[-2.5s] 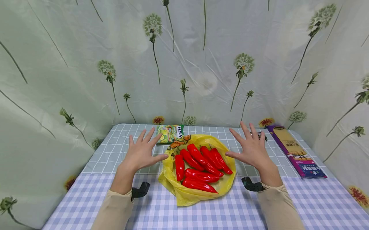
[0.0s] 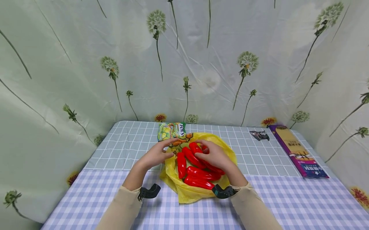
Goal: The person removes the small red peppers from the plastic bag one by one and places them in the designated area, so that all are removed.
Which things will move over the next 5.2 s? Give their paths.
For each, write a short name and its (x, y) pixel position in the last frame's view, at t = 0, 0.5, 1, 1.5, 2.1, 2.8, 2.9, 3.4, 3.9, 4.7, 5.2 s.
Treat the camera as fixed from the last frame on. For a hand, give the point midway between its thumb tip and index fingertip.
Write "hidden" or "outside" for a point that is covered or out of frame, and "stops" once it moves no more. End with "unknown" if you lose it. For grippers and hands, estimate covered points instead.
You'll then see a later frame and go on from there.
small red pepper: (196, 150) (197, 151) (200, 148) (207, 149) (218, 144) (229, 136) (232, 134) (241, 135) (241, 141) (239, 144) (239, 144)
right hand: (193, 149) (192, 153) (198, 150) (205, 150) (218, 146) (233, 136) (235, 134) (244, 134) (243, 141) (238, 140) (233, 133)

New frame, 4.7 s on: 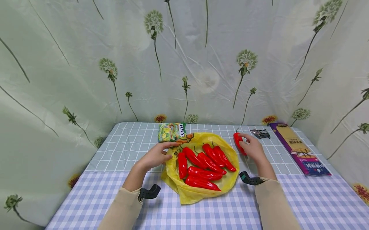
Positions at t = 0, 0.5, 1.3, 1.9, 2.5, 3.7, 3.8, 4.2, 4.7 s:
right hand: (239, 139) (233, 132) (205, 143) (188, 158) (180, 167) (181, 170) (180, 170) (181, 171) (191, 166)

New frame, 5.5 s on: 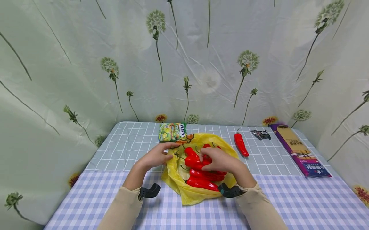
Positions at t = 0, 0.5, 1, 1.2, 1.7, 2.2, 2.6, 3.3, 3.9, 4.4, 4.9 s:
small red pepper: (197, 162) (206, 159) (219, 141) (225, 138) (236, 135) (247, 136) (250, 140) (249, 141) (255, 144) stops
right hand: (200, 167) (206, 159) (220, 141) (226, 138) (238, 135) (249, 136) (253, 139) (250, 143) (244, 132) (228, 130) (208, 143)

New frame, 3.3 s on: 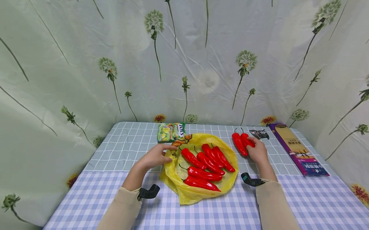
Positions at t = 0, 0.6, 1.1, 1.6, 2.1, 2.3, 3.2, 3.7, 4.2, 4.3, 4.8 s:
small red pepper: (193, 158) (193, 158) (193, 158) (193, 158) (193, 158) (193, 158) (190, 156) (190, 155) (195, 156) (197, 156) (205, 146)
right hand: (248, 143) (243, 132) (226, 130) (207, 143) (194, 154) (191, 156) (187, 159) (189, 156) (195, 157) (197, 157) (206, 148)

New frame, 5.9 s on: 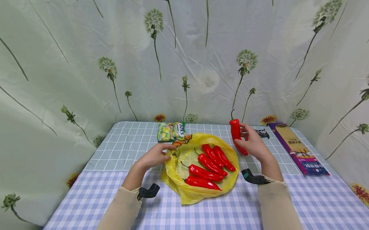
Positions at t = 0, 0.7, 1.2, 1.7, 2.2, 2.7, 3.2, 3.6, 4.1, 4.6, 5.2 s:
small red pepper: (236, 131) (247, 129) (252, 132) (262, 137) (262, 141) (257, 144) (252, 143) stops
right hand: (236, 133) (249, 129) (258, 130) (269, 136) (268, 141) (260, 144) (255, 144) (253, 143) (254, 137) (238, 134) (221, 145)

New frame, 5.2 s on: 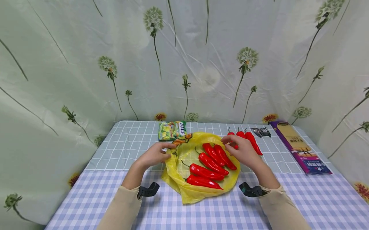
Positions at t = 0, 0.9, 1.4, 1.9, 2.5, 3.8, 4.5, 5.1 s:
small red pepper: (224, 157) (224, 157) (219, 153) (215, 154) (215, 154) (237, 130) (255, 129) (261, 134)
right hand: (222, 145) (218, 151) (215, 156) (213, 156) (212, 155) (239, 129) (257, 125) (262, 130)

